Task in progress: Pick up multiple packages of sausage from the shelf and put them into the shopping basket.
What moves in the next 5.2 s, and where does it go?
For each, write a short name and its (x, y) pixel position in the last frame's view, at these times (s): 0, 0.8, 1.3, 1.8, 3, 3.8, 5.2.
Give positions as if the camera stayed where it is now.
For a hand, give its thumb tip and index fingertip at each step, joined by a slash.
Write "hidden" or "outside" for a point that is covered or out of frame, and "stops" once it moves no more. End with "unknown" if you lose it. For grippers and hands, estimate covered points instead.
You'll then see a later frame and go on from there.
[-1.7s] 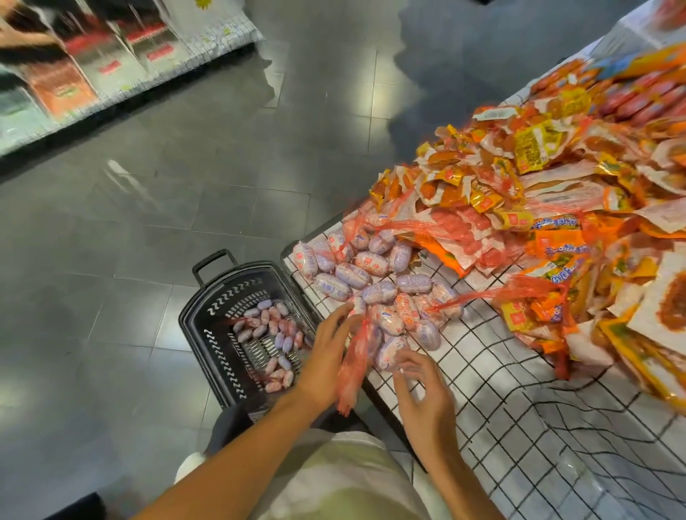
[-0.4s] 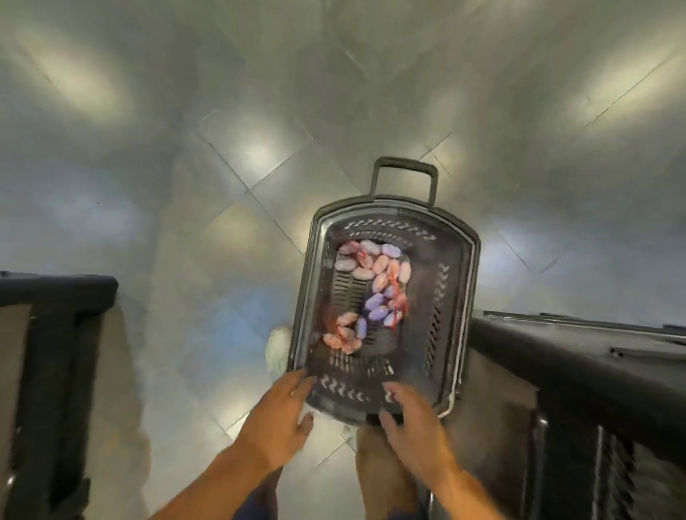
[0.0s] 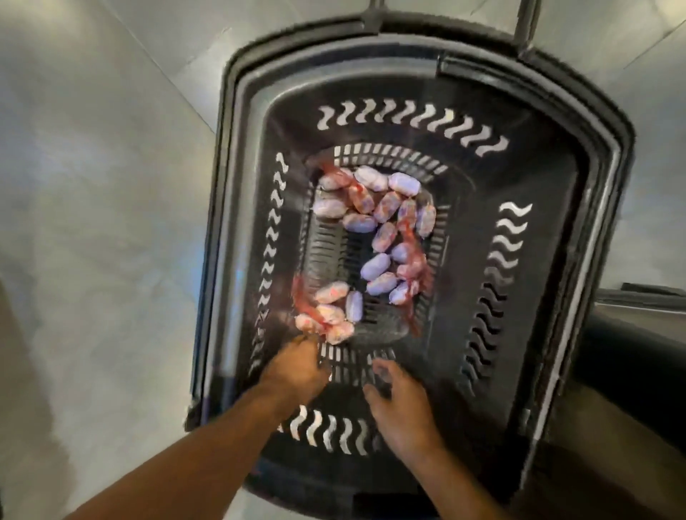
red mesh bag of mini sausages: (332, 312) (338, 305) (336, 295) (334, 297) hidden hidden hidden
left hand: (324, 362)/(320, 338) (325, 307)/(337, 317) (329, 292)/(341, 299) (322, 298)/(333, 302) unknown
right hand: (364, 387)/(367, 362) (381, 297)/(395, 287) (391, 260)/(396, 256) (391, 296)/(383, 297) unknown

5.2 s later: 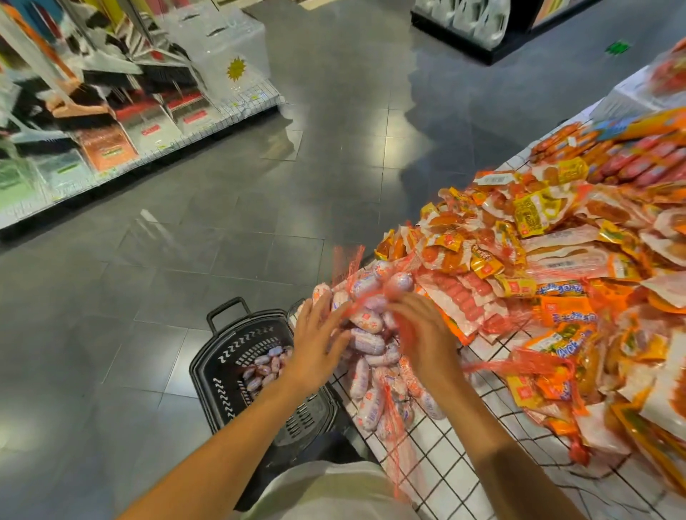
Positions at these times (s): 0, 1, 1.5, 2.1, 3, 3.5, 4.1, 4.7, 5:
red mesh bag of mini sausages: (359, 327) (339, 325) stops
red mesh bag of mini sausages: (258, 373) (258, 373) (258, 373) (258, 373) (258, 373) (254, 371) (250, 383) (189, 388) (94, 396)
red mesh bag of mini sausages: (280, 360) (280, 360) (280, 360) (280, 360) (280, 360) (279, 363) (277, 374) (226, 380) (151, 378)
left hand: (346, 330)/(348, 300) (198, 449)/(192, 408) outside/(106, 514) (246, 434)/(243, 418) (279, 410)/(275, 399) (257, 371)/(251, 370) (253, 391)/(259, 397) (186, 401)/(196, 400) (79, 394)/(90, 392)
right hand: (403, 321)/(385, 304) (245, 414)/(237, 379) (196, 485)/(193, 459) (279, 423)/(280, 413) (275, 367)/(278, 362) (278, 370)/(279, 370) (285, 381)/(288, 385) (239, 374)/(236, 385) (174, 360)/(179, 373)

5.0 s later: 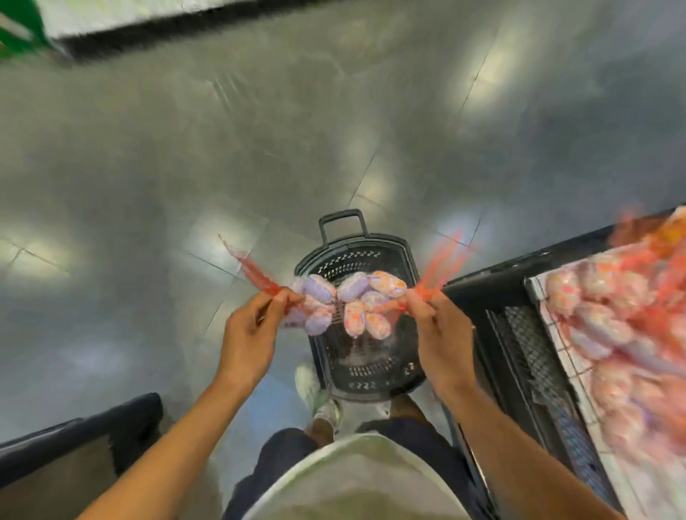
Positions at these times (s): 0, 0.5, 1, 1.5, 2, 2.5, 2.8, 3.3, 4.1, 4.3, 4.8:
red mesh bag of mini sausages: (309, 303) (271, 394) (512, 479) outside outside outside outside (675, 432) (685, 450) (685, 450) outside
red mesh bag of mini sausages: (371, 302) (513, 493) outside outside outside outside stops
left hand: (285, 293)/(300, 296) (261, 348)/(282, 356) (531, 440)/(549, 449) outside outside outside outside (639, 457)/(646, 438) outside outside outside
right hand: (412, 292)/(401, 305) outside/(576, 504) outside outside outside outside outside outside outside outside outside

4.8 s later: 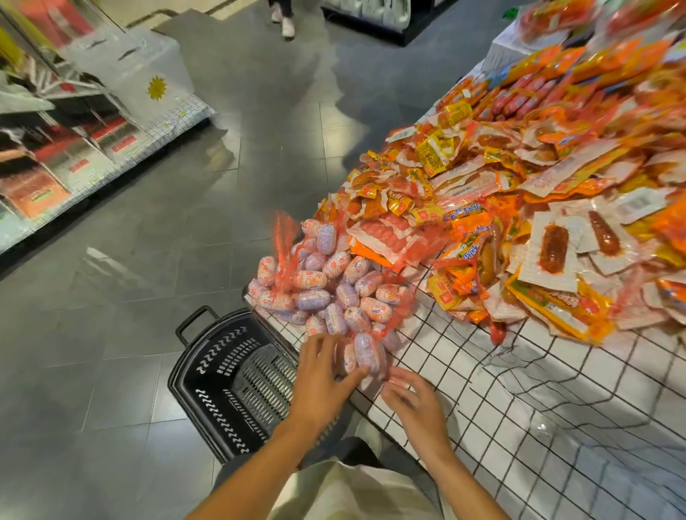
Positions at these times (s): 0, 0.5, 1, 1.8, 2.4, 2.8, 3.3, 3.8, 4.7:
left hand: (368, 367)/(349, 343) (296, 430)/(303, 386) outside/(304, 515) outside outside outside outside outside outside
right hand: (382, 392)/(389, 372) (368, 466)/(379, 439) outside outside outside outside outside outside outside

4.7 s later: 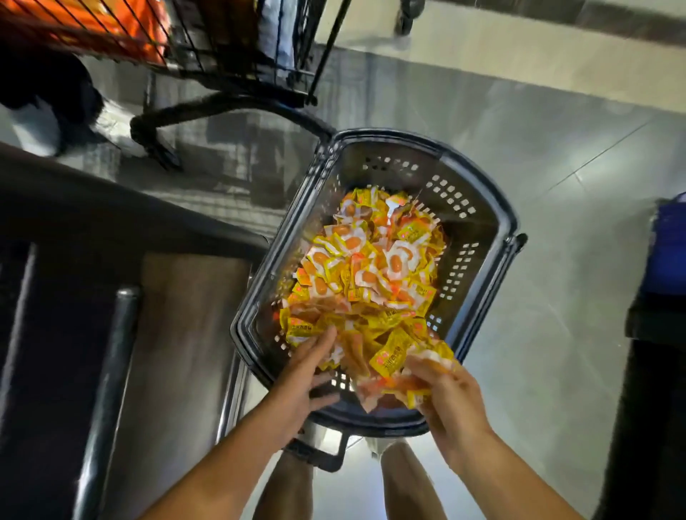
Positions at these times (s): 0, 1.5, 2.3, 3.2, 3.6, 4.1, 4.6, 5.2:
handful of yellow snack packets: (327, 327) (325, 308) hidden hidden hidden hidden hidden hidden
handful of yellow snack packets: (402, 359) (408, 270) hidden hidden hidden hidden hidden hidden
left hand: (336, 326)/(334, 330) (329, 319)/(308, 291) unknown
right hand: (405, 365)/(408, 352) (404, 290)/(409, 280) unknown

